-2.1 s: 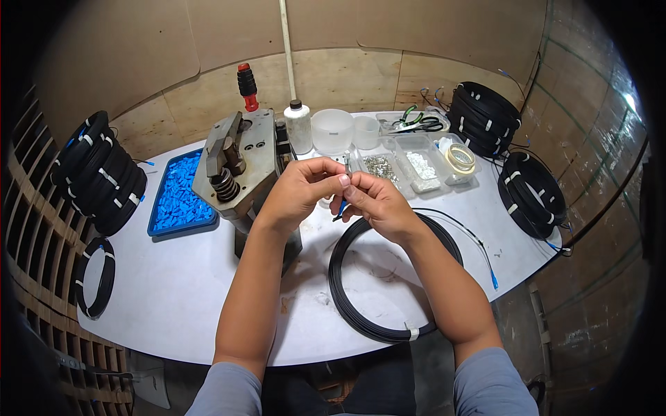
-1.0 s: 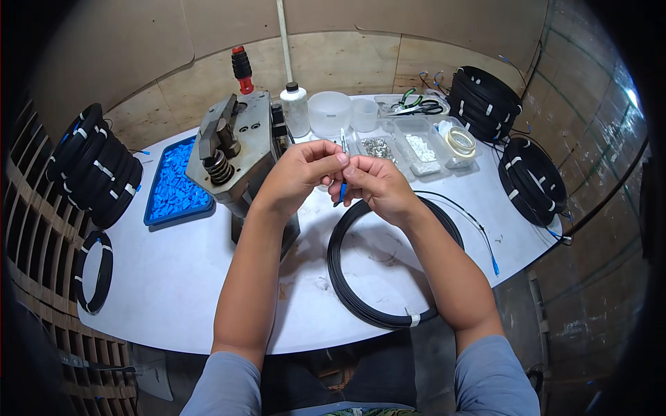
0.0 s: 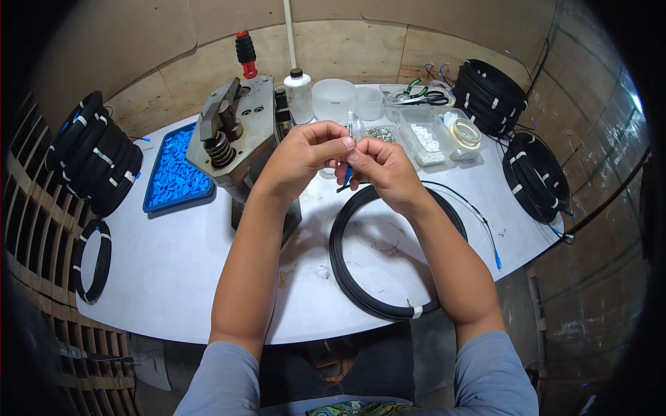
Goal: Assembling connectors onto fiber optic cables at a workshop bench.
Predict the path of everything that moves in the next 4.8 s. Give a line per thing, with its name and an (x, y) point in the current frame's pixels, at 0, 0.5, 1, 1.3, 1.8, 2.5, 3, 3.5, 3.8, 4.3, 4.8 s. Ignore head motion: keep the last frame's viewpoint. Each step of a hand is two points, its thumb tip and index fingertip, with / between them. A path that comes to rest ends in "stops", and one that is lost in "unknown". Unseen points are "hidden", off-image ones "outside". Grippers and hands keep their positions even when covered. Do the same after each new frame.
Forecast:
black fiber cable end with blue boot and white tip: (350, 166) (350, 167) (347, 165) (348, 166) (351, 167) (351, 164) (358, 162) (365, 166) stops
left hand: (350, 143)/(351, 146) (351, 140)/(351, 146) (352, 145)/(352, 144) (352, 143)/(352, 146) (350, 139)/(349, 145) (347, 136)/(348, 137) (186, 128)/(192, 125) (192, 177)/(191, 172) (200, 181)/(195, 180) (195, 178)/(192, 180) (186, 185)/(187, 179)
right hand: (350, 151)/(345, 165) (352, 150)/(344, 163) (349, 150)/(342, 163) (351, 150)/(343, 164) (350, 153)/(347, 163) (350, 147)/(343, 160) (359, 146)/(355, 155) (366, 148)/(363, 156) (371, 149)/(368, 157) stops

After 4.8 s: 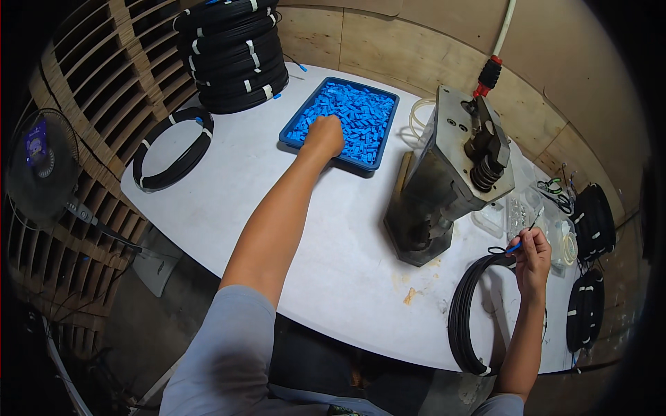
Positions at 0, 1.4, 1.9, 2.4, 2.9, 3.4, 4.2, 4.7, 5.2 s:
small blue connector housing: hidden (557, 185) (540, 197) stops
left hand: (333, 140)/(336, 133) (560, 210)/(563, 166) (545, 214)/(543, 185) (542, 217)/(545, 193) (540, 209)/(545, 194) stops

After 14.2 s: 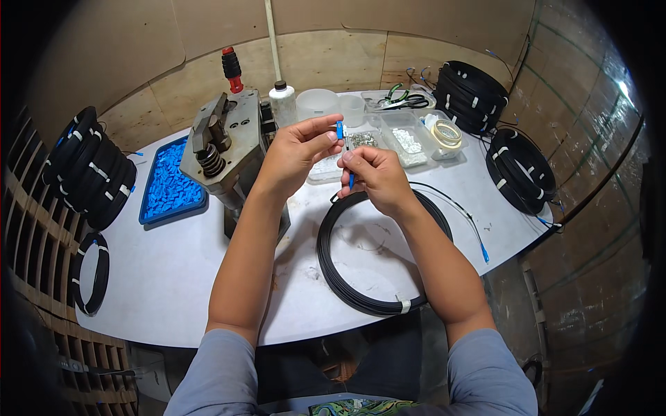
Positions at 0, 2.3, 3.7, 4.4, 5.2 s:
left hand: (333, 134)/(340, 121) (334, 135)/(337, 128) stops

